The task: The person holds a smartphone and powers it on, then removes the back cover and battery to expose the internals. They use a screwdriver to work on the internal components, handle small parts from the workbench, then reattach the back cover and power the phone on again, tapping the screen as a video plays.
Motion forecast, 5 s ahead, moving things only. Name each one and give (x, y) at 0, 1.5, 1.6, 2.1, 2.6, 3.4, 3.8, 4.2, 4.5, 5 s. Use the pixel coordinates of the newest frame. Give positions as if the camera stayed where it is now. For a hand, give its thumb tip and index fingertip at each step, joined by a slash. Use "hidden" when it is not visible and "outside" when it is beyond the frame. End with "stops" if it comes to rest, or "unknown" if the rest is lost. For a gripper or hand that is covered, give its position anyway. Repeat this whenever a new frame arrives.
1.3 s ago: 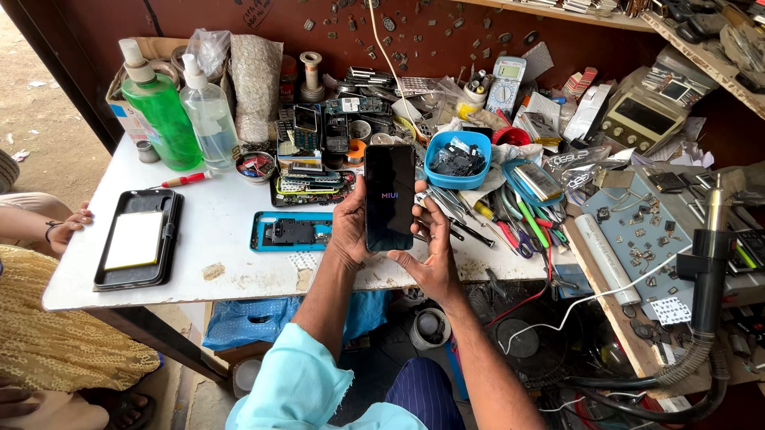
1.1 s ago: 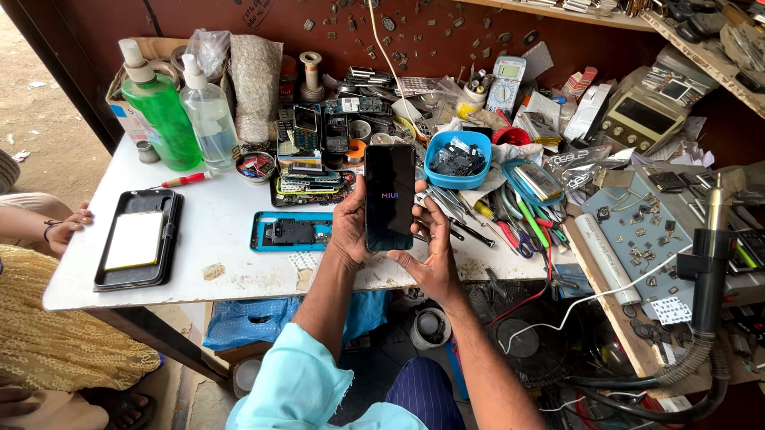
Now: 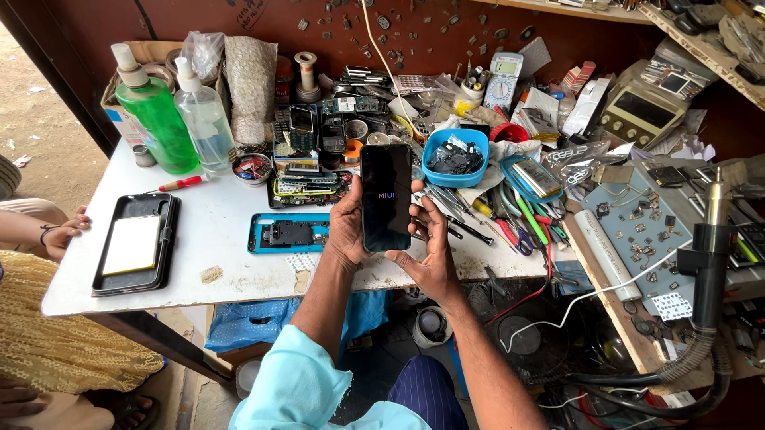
black smartphone: (386, 198) (384, 197) (384, 199) (383, 199) (382, 198) (367, 212) stops
left hand: (353, 174)/(398, 164) (353, 174)/(398, 165) (352, 175)/(398, 166) (352, 175)/(398, 166) (349, 176)/(396, 168) (332, 190)/(382, 182) (335, 189)/(383, 180) (336, 189)/(383, 181) (336, 188)/(384, 181) (328, 186)/(378, 173)
right hand: (389, 255)/(423, 200) (386, 256)/(421, 201) (386, 256)/(421, 200) (386, 257)/(421, 201) (384, 257)/(418, 199) (372, 274)/(401, 202) (374, 272)/(408, 201) (375, 272)/(411, 202) (375, 270)/(409, 204) (442, 255)/(434, 213)

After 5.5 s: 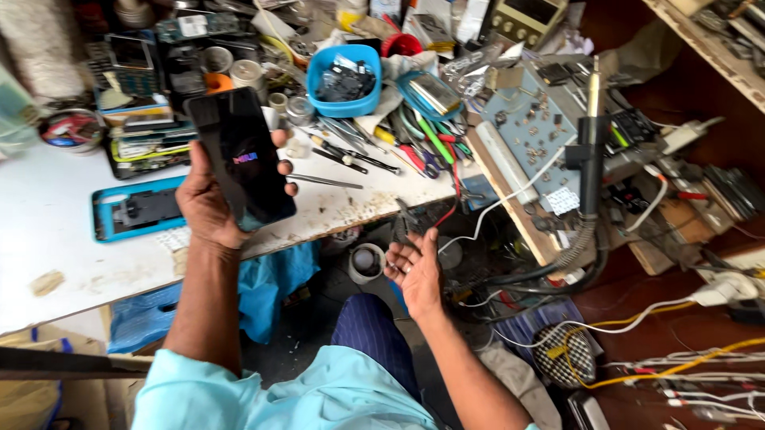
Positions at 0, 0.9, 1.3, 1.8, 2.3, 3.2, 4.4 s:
black smartphone: (243, 159) (238, 159) (248, 159) (256, 157) (259, 158) stops
left hand: (187, 141)/(255, 119) (180, 141)/(246, 126) (190, 141)/(253, 112) (202, 138)/(265, 112) (205, 136)/(268, 114) (206, 139)/(271, 116) (207, 138)/(263, 114)
right hand: (435, 239)/(409, 238) (458, 216)/(450, 214) (466, 201)/(443, 204) (351, 191)/(357, 163) (325, 172)/(326, 165) (372, 194)/(351, 209) (351, 197)/(327, 157)

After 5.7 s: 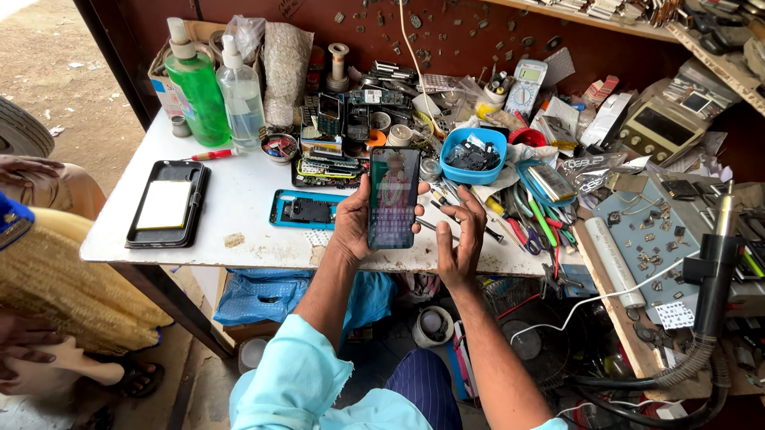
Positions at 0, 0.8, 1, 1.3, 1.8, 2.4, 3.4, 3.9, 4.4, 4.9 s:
right hand: (442, 225)/(444, 212) (419, 270)/(411, 239) (424, 267)/(422, 235) (433, 245)/(429, 204) (410, 203)/(405, 158) (453, 233)/(440, 195) (402, 243)/(401, 208) (423, 240)/(424, 217) (405, 219)/(411, 186) (418, 209)/(423, 180)

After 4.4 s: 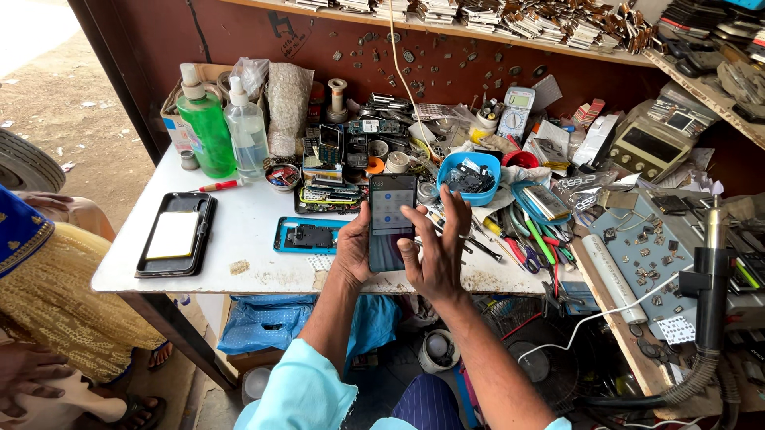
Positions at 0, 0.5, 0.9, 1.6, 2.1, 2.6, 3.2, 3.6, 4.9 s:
left hand: (361, 201)/(405, 200) (362, 199)/(403, 199) (361, 200)/(408, 195) (359, 203)/(403, 202) (360, 199)/(407, 193) (359, 197)/(405, 190) (358, 198)/(401, 190) (358, 200)/(402, 190) (347, 200)/(392, 189)
right hand: (404, 241)/(409, 209) (416, 232)/(420, 204) (419, 241)/(424, 228) (396, 268)/(391, 235) (435, 261)/(430, 243) (417, 281)/(402, 259) (430, 269)/(421, 242) (433, 248)/(436, 241) (432, 243)/(440, 228)

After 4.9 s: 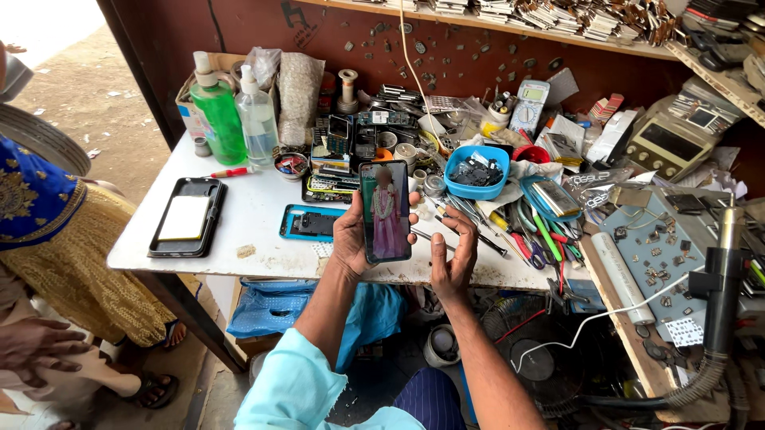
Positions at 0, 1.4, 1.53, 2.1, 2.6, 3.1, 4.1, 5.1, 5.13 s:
black smartphone: (385, 211) (358, 222) (364, 221) (368, 247) (368, 257) (372, 256) stops
left hand: (353, 190)/(399, 181) (317, 211)/(372, 189) (319, 211)/(375, 187) (332, 224)/(383, 207) (335, 229)/(399, 232) (339, 226)/(404, 229) stops
right hand: (437, 236)/(445, 221) (388, 280)/(395, 250) (396, 278)/(400, 250) (418, 246)/(414, 236) (400, 261)/(400, 259) (404, 260)/(405, 264) (410, 261)/(408, 262) stops

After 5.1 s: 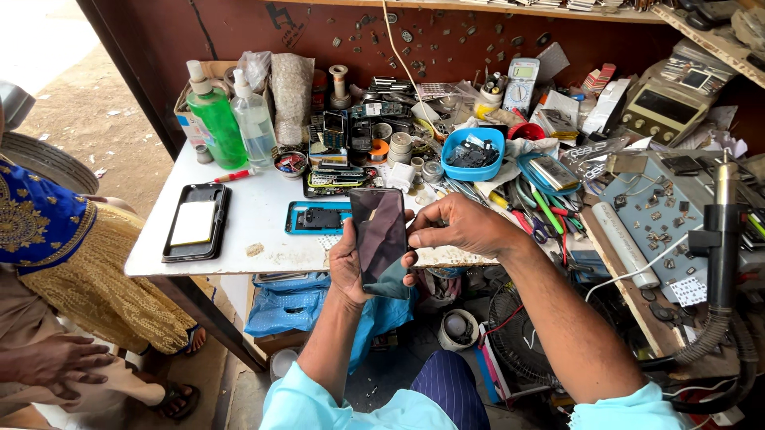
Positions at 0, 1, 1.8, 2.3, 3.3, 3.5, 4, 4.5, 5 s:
black smartphone: (380, 242) (382, 242) (393, 242) (392, 242) (395, 236) (387, 229) (385, 242) (387, 255) (389, 252)
left hand: (343, 218)/(407, 212) (346, 218)/(408, 212) (354, 216)/(422, 213) (354, 215)/(420, 213) (354, 215)/(408, 209) (346, 213)/(401, 204) (348, 221)/(398, 207) (357, 227)/(406, 214) (356, 227)/(406, 217)
right hand: (414, 244)/(411, 246) (414, 242)/(413, 243) (428, 241)/(421, 241) (428, 244)/(420, 240) (441, 226)/(426, 227) (443, 263)/(425, 250) (445, 250)/(428, 246) (420, 256)/(416, 258) (420, 254)/(420, 255)

